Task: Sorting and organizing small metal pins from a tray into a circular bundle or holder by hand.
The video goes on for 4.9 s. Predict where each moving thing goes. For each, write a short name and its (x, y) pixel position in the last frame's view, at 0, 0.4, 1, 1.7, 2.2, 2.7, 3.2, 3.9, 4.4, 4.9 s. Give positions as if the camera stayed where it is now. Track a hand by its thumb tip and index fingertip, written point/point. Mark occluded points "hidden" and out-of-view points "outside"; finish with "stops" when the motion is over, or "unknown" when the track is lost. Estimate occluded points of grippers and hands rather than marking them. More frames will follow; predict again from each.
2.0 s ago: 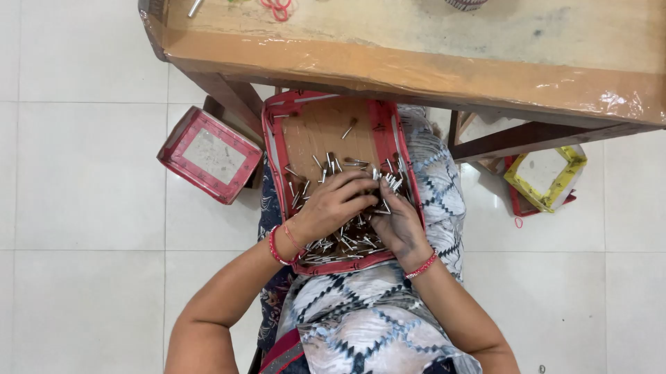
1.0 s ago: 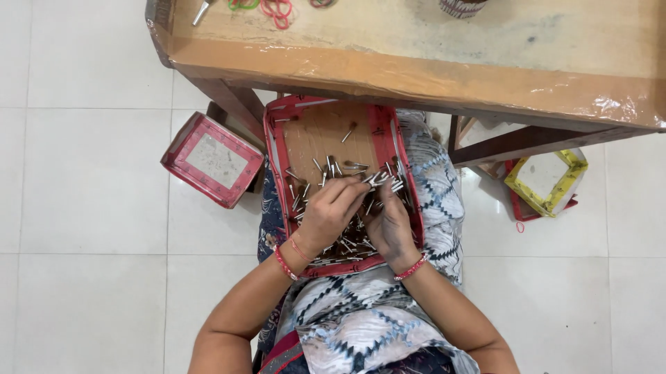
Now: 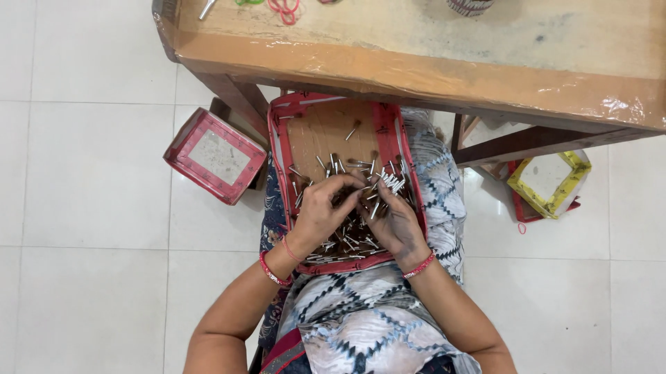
bundle of metal pins with brown bristles: (388, 185) (380, 185) (382, 188) (382, 211) (399, 221) (397, 200) (438, 207) (406, 201) (415, 201) (392, 206)
left hand: (358, 193)/(358, 182) (362, 186)/(365, 175) (360, 187)/(365, 178) (371, 236)/(387, 198) (385, 177)/(393, 170) (379, 200)/(378, 187) (387, 197)/(401, 192) (376, 195)/(376, 184) (361, 196)/(359, 185) (365, 205)/(361, 195)
right hand: (385, 184)/(370, 176) (377, 187)/(369, 181) (375, 190)/(361, 184) (373, 208)/(365, 208) (391, 215)/(387, 222) (393, 194)/(384, 198) (428, 199)/(422, 206) (407, 194)/(394, 199) (414, 191)/(400, 191) (386, 205)/(378, 202)

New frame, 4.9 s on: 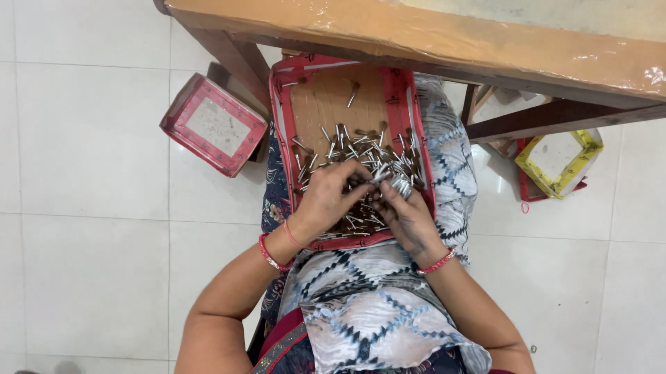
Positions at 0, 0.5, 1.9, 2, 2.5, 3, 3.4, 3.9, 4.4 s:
bundle of metal pins with brown bristles: (395, 187) (392, 184) (389, 186) (392, 189) (398, 180) (400, 170) (390, 187) (389, 201) (386, 192)
left hand: (368, 186)/(364, 175) (367, 170)/(368, 167) (375, 207)/(384, 190) (362, 153)/(364, 143) (374, 175)/(384, 161) (368, 143)/(370, 130) (373, 213)/(396, 170) (335, 143)/(327, 138) (362, 210)/(373, 195)
right hand: (389, 185)/(380, 183) (385, 179)/(371, 172) (385, 186)/(376, 182) (385, 183)/(379, 190) (393, 180)/(381, 178) (394, 165)/(386, 161) (382, 179)/(375, 172) (378, 196)/(380, 208) (383, 190)/(374, 185)

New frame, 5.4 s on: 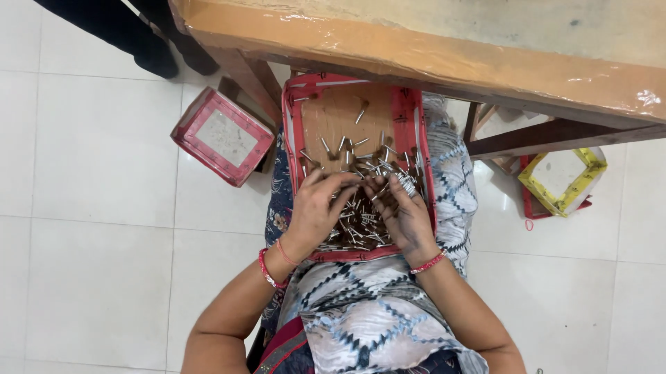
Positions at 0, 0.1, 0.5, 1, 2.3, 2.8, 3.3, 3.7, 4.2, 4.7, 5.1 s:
bundle of metal pins with brown bristles: (401, 187) (399, 188) (390, 195) (398, 187) (403, 192) (403, 194) (384, 197) (401, 187) (396, 190) (397, 204) (384, 200)
left hand: (355, 193)/(358, 182) (351, 180)/(356, 168) (359, 179)/(365, 171) (363, 199)/(365, 186) (351, 172)/(351, 164) (352, 176)/(351, 160) (372, 191)/(378, 177) (366, 196)/(369, 184) (374, 203)/(371, 177) (341, 170)/(335, 160) (334, 172)/(337, 161)
right hand: (397, 179)/(383, 180) (393, 181)/(379, 180) (387, 187)/(372, 186) (394, 181)/(383, 178) (397, 189)/(393, 193) (397, 189)/(392, 196) (390, 195)/(379, 191) (394, 185)/(384, 177) (386, 187)/(378, 182) (387, 200)/(381, 203) (383, 189)/(370, 192)

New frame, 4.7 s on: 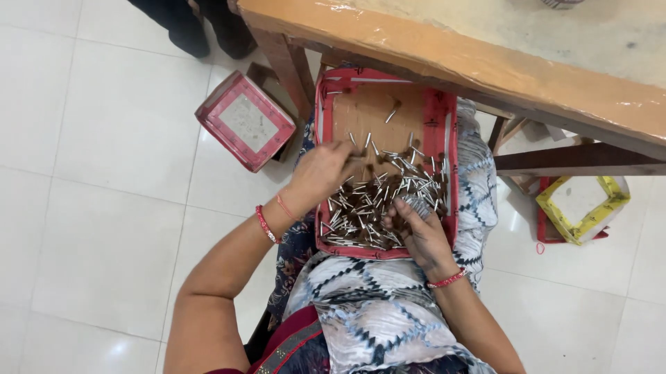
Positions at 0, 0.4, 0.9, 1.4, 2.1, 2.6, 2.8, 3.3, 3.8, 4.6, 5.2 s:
bundle of metal pins with brown bristles: (412, 209) (400, 203) (413, 201) (400, 194) (411, 182) (398, 196) (395, 203) (409, 190) (414, 191) (414, 181) (401, 201)
left hand: (361, 169)/(356, 159) (354, 171)/(359, 160) (346, 197)/(353, 189) (378, 196)/(374, 185) (369, 197)/(368, 176) (387, 226)/(407, 180) (387, 223)/(400, 184) (376, 167)/(372, 155) (372, 162)/(370, 143) (393, 211)/(407, 198) (387, 174)/(391, 148)
right hand: (403, 204)/(396, 206) (400, 193)/(386, 195) (406, 200)/(399, 194) (390, 193)/(387, 184) (404, 177)/(394, 177) (389, 194)/(383, 182) (389, 201)/(381, 196) (402, 188)/(396, 184) (407, 190)/(402, 184) (411, 180)/(404, 176) (393, 198)/(385, 194)

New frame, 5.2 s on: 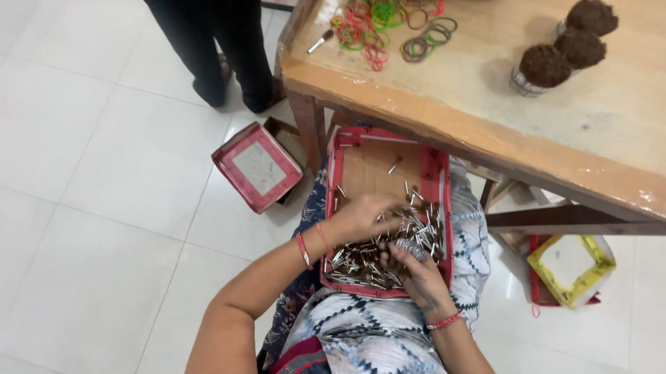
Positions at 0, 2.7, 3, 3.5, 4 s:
bundle of metal pins with brown bristles: (407, 251) hidden (409, 256) (413, 254) (396, 244)
left hand: (399, 223)/(403, 202) (391, 260)/(408, 239) (367, 250)/(373, 226) (349, 226)/(355, 215) (374, 260)/(386, 249)

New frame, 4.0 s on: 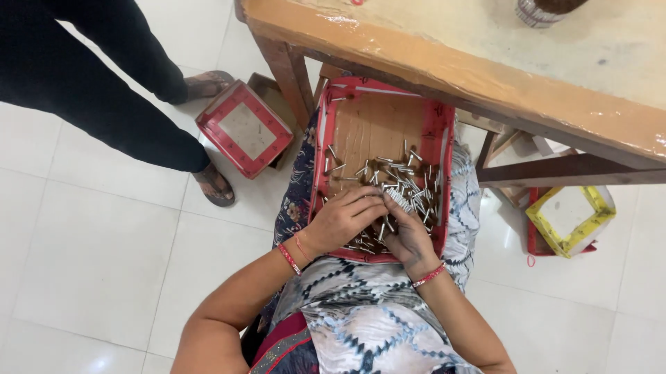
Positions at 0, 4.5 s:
left hand: (372, 221)/(384, 209) (387, 201)/(385, 182)
right hand: (392, 201)/(384, 198) (391, 140)/(384, 137)

